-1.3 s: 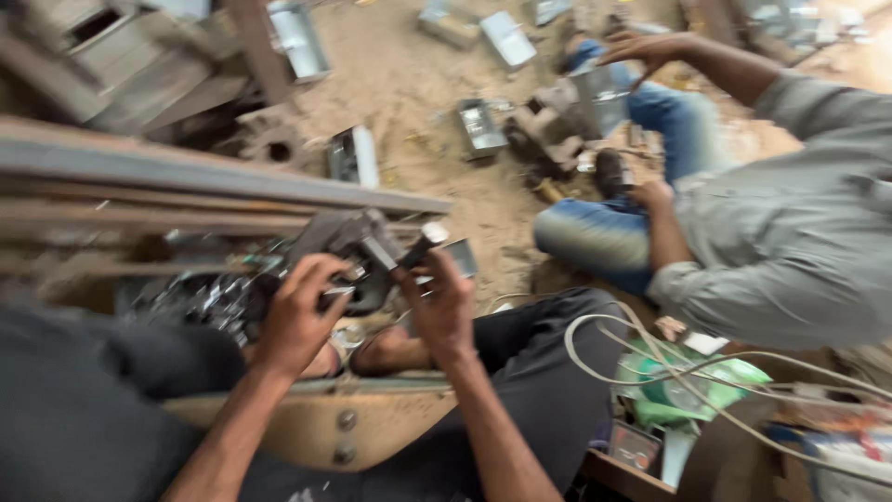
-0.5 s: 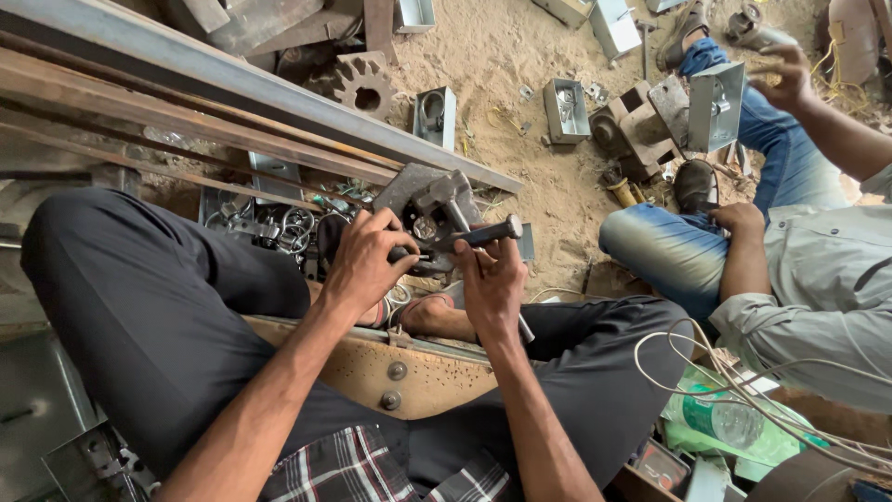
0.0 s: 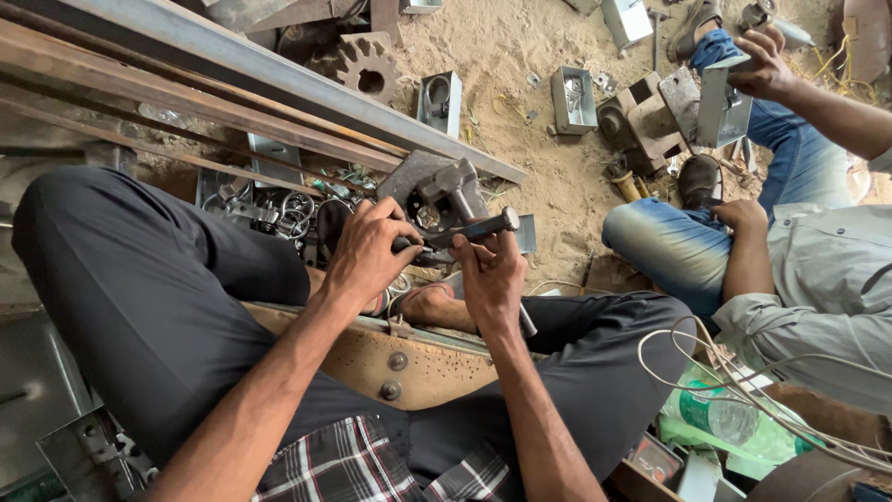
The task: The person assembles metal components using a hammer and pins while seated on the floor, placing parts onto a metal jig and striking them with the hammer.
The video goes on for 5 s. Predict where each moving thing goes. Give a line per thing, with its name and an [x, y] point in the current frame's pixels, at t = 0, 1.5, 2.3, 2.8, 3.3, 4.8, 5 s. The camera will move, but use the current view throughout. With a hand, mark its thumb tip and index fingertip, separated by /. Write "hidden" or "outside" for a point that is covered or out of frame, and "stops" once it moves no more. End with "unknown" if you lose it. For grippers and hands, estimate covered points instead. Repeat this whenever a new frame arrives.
dark steel punch with shiny head: [478, 230] [431, 221] [464, 246] [478, 240] [486, 240] [472, 245] [472, 246]
left hand: [418, 255]/[415, 243] [428, 248]/[429, 226] [432, 256]/[430, 240] [424, 244]/[422, 232] [419, 251]/[419, 243] stops
right hand: [458, 238]/[468, 230] [473, 246]/[455, 274] [448, 248]/[459, 232] [459, 238]/[478, 225] [463, 237]/[478, 227] [456, 245]/[469, 231] [455, 246]/[468, 231]

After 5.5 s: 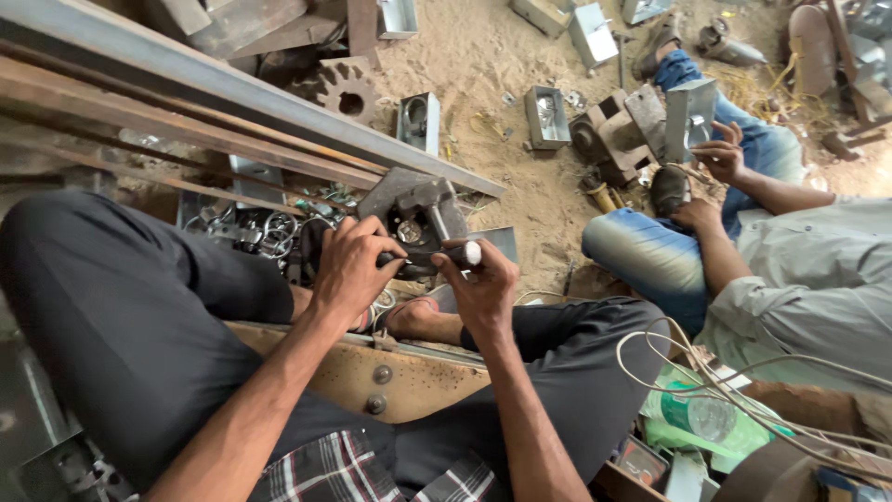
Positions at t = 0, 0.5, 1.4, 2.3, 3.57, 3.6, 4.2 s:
dark steel punch with shiny head: [456, 255] [452, 255] [437, 262] [440, 272] [404, 225] stops
left hand: [402, 265]/[401, 257] [407, 272]/[409, 257] [429, 276]/[433, 246] [430, 279]/[436, 253] [421, 242]/[407, 226] stops
right hand: [434, 256]/[446, 244] [435, 260]/[445, 248] [418, 270]/[437, 251] [447, 246]/[460, 247] [449, 246]/[455, 263] [450, 246]/[456, 263] [456, 246]/[479, 223]

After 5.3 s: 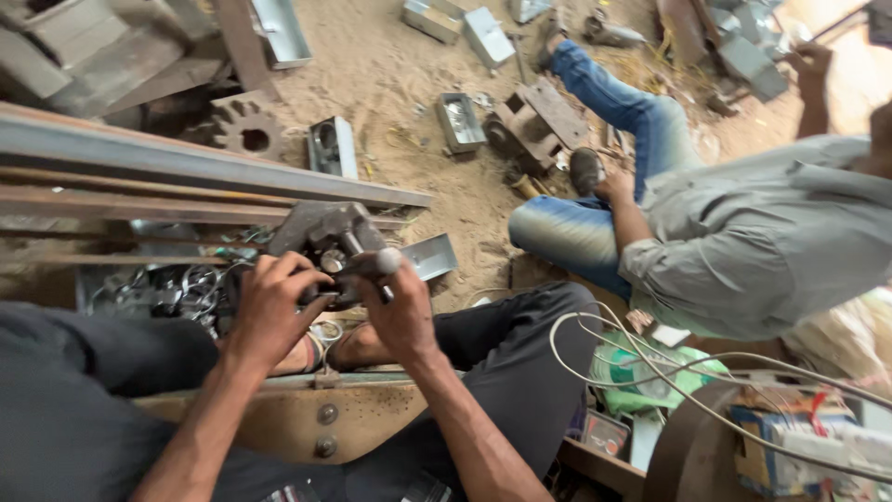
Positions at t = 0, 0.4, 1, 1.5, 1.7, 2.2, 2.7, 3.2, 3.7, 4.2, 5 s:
dark steel punch with shiny head: [369, 265] [389, 266] [386, 269] [382, 271] [384, 271] [385, 268] [372, 274] [368, 275] [363, 281] [363, 291] [362, 300]
left hand: [335, 301]/[331, 279] [329, 287]/[326, 275] [330, 301]/[334, 277] [329, 301]/[331, 283] [329, 299]/[331, 280] [327, 297]/[324, 274] [334, 294]/[322, 273] [329, 293]/[322, 273] [347, 306]/[349, 265] [362, 307]/[362, 278] [371, 310]/[368, 270]
right hand: [353, 280]/[361, 260] [364, 275]/[373, 257] [360, 278]/[369, 260] [356, 280]/[362, 261] [356, 280]/[362, 261] [361, 279]/[367, 259] [356, 291]/[358, 272] [350, 292]/[350, 276] [353, 303]/[351, 287] [355, 308]/[358, 292] [352, 304]/[353, 295]

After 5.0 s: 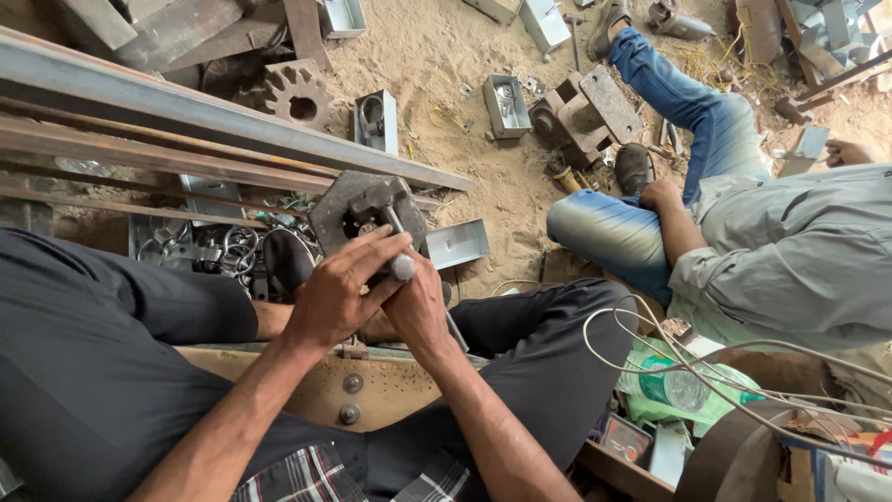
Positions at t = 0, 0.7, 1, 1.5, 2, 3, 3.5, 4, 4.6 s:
steel hammer with metal handle: [399, 230] [397, 236] [398, 238] [400, 241] [399, 240] [405, 242] [404, 237] [399, 225] [382, 222]
dark steel punch with shiny head: [394, 269] [377, 259] [375, 263] [380, 264] [383, 263] [327, 225] [336, 226] [349, 234] [382, 244]
left hand: [402, 281]/[404, 240] [387, 265]/[379, 250] [388, 269]/[379, 252] [387, 270]/[388, 246] [388, 272]/[386, 253] [345, 231]/[337, 224] [357, 232]/[351, 224] [366, 237]/[361, 224] [370, 258]/[359, 230]
right hand: [381, 272]/[383, 264] [396, 272]/[394, 252] [385, 285]/[390, 267] [379, 280]/[384, 276] [385, 283]/[387, 287] [375, 265]/[378, 258] [370, 261]/[379, 253] [372, 260]/[389, 229] [383, 258]/[387, 242]

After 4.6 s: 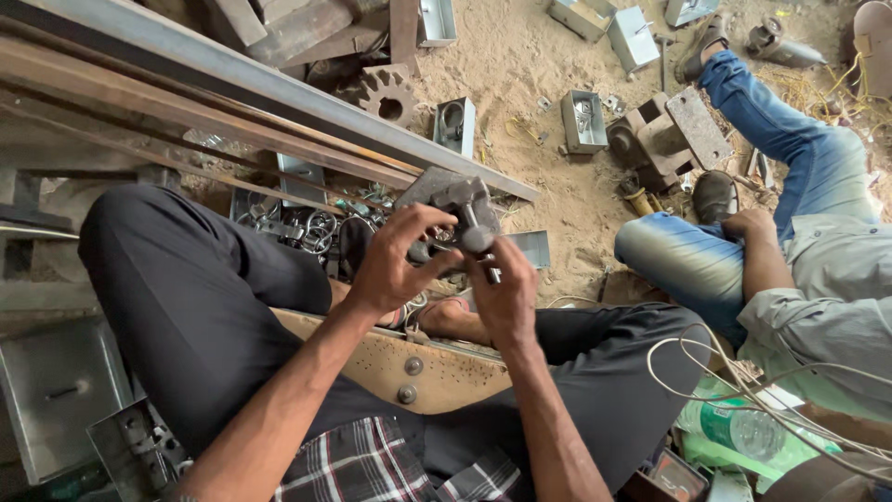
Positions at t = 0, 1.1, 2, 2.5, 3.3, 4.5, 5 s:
steel hammer with metal handle: [471, 223] [481, 231] [480, 231] [480, 232] [483, 239] [507, 293] [520, 295]
dark steel punch with shiny head: [467, 243] [487, 244] [482, 246] [481, 251] [469, 268] [463, 259] [460, 258]
left hand: [458, 253]/[453, 226] [441, 263]/[440, 255] [439, 265]/[439, 257] [439, 265]/[439, 257] [456, 268]/[466, 252] [470, 273]/[466, 247] [463, 271]/[457, 246]
right hand: [466, 257]/[473, 242] [478, 253]/[488, 243] [474, 256]/[484, 243] [471, 260]/[484, 251] [462, 280]/[472, 259] [511, 341]/[504, 360] [522, 346]/[524, 361]

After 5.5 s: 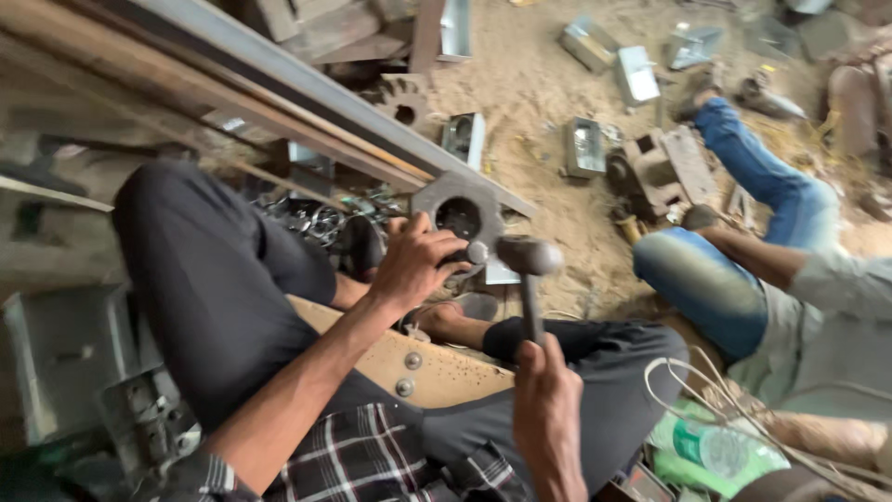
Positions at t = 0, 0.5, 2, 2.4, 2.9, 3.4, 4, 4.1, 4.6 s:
steel hammer with metal handle: [531, 296] [548, 277] [497, 281] [493, 284] [499, 285] [520, 274] [455, 308] [460, 297] [481, 293]
dark steel punch with shiny head: [466, 254] [432, 218] [443, 261] [436, 260] [439, 253] [399, 216] [368, 200] stops
left hand: [466, 271]/[464, 246] [454, 235]/[448, 230] [447, 268]/[450, 258] [450, 265]/[445, 253] [453, 266]/[453, 241] [421, 219]/[412, 218] [387, 188]/[393, 199] stops
right hand: [528, 340]/[527, 360] [552, 326]/[521, 344] [507, 304]/[483, 323] [501, 305]/[482, 337] [505, 307]/[482, 328] [521, 308]/[499, 333] [472, 334]/[490, 323] [475, 324]/[496, 325] [496, 323]/[512, 317]

